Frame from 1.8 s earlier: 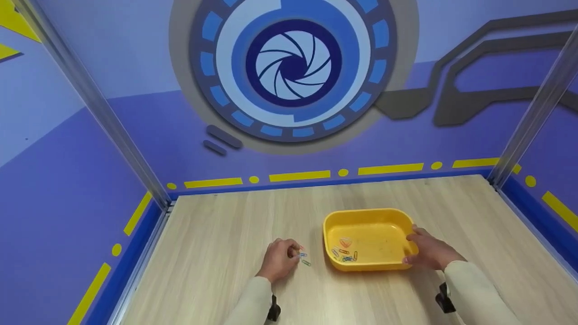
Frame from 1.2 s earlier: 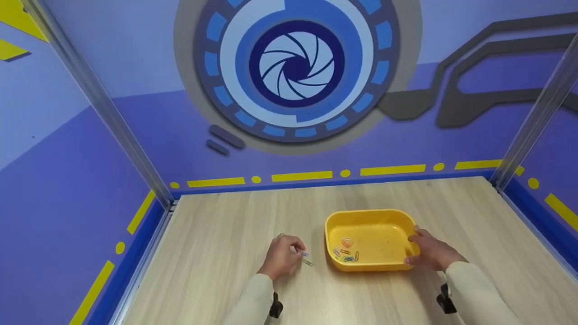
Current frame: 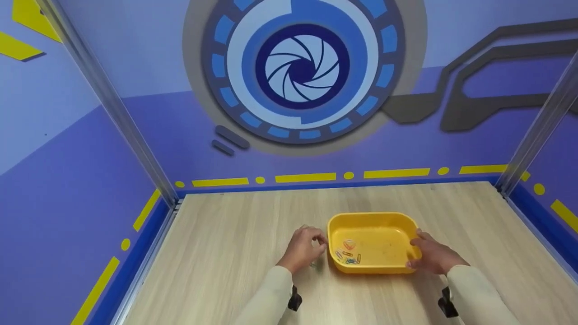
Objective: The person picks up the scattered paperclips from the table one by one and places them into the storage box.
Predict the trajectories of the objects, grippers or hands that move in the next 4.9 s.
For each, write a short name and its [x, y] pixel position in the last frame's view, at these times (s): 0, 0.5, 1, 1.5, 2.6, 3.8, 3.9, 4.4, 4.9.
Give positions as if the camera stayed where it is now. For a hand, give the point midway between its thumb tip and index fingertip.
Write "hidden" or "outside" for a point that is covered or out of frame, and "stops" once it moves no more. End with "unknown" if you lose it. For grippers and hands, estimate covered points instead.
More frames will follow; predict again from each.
pale paperclip: [324, 246] [337, 244] [348, 256] [348, 256] hidden hidden hidden hidden hidden
left hand: [330, 245] [341, 247] [347, 241] [333, 240] [299, 255] [295, 263] stops

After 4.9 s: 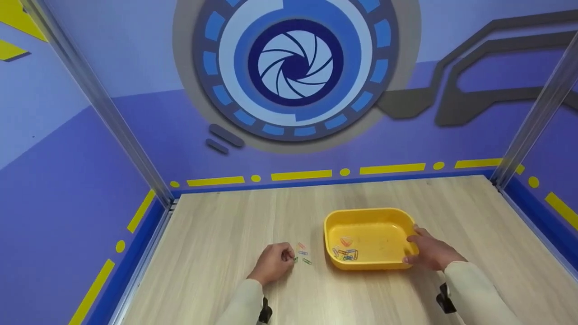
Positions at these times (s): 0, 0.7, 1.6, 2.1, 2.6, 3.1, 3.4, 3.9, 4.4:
bright green paperclip: [295, 259] [302, 254] [320, 243] [332, 239] [338, 234] [334, 239] stops
left hand: [295, 262] [301, 257] [323, 246] [334, 243] [341, 236] [338, 230] [330, 231] [315, 238] [304, 244]

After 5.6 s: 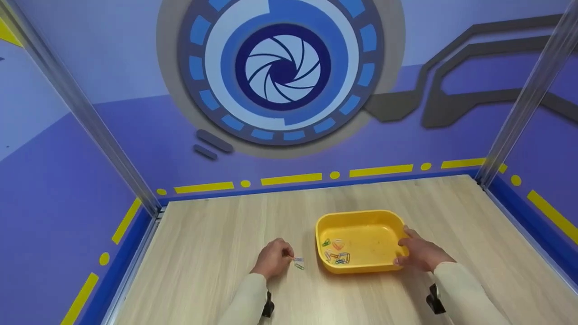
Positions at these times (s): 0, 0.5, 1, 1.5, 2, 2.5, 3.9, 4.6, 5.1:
pink paperclip: [294, 258] [295, 258] [294, 258] [296, 258] [300, 256] [304, 249] [333, 239] [336, 246] [336, 246]
left hand: [295, 260] [295, 262] [294, 262] [296, 261] [302, 256] [308, 250] [337, 241] [326, 242] [310, 248]

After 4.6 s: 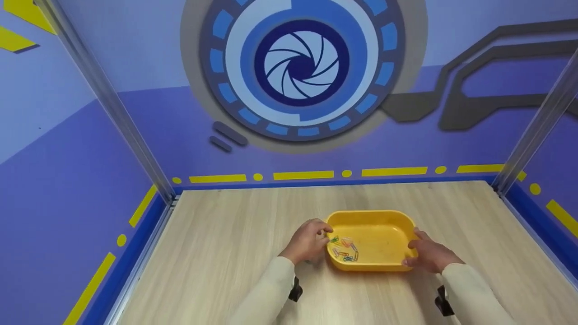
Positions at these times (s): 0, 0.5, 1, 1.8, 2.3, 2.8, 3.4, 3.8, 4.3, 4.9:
left hand: [334, 239] [319, 243] [313, 250] [312, 258] [312, 261] [310, 263] [310, 262] [311, 261] [311, 257] [314, 253]

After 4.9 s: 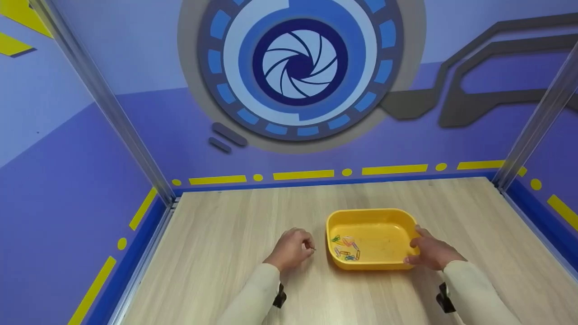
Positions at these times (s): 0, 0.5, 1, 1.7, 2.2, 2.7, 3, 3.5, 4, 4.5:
blue and green paperclip pair: [314, 250] [318, 248] [323, 245] [333, 241] [340, 240] [344, 241] [339, 251] stops
left hand: [316, 253] [320, 251] [327, 247] [337, 243] [344, 243] [350, 240] [347, 237] [335, 239] [316, 247] [306, 254]

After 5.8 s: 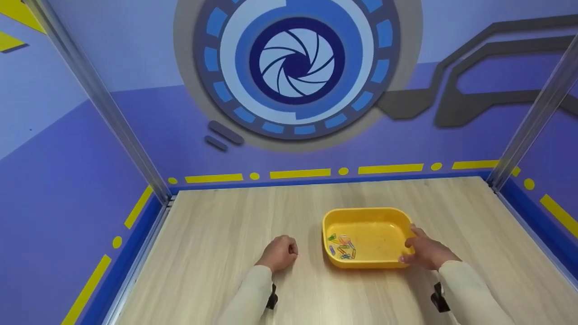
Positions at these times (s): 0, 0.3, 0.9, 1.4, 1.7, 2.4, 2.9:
yellow paperclip: [295, 254] [296, 254] [299, 249] [315, 239] [321, 235] [336, 235] hidden
left hand: [298, 258] [298, 257] [302, 252] [320, 240] [326, 237] [341, 238] unknown

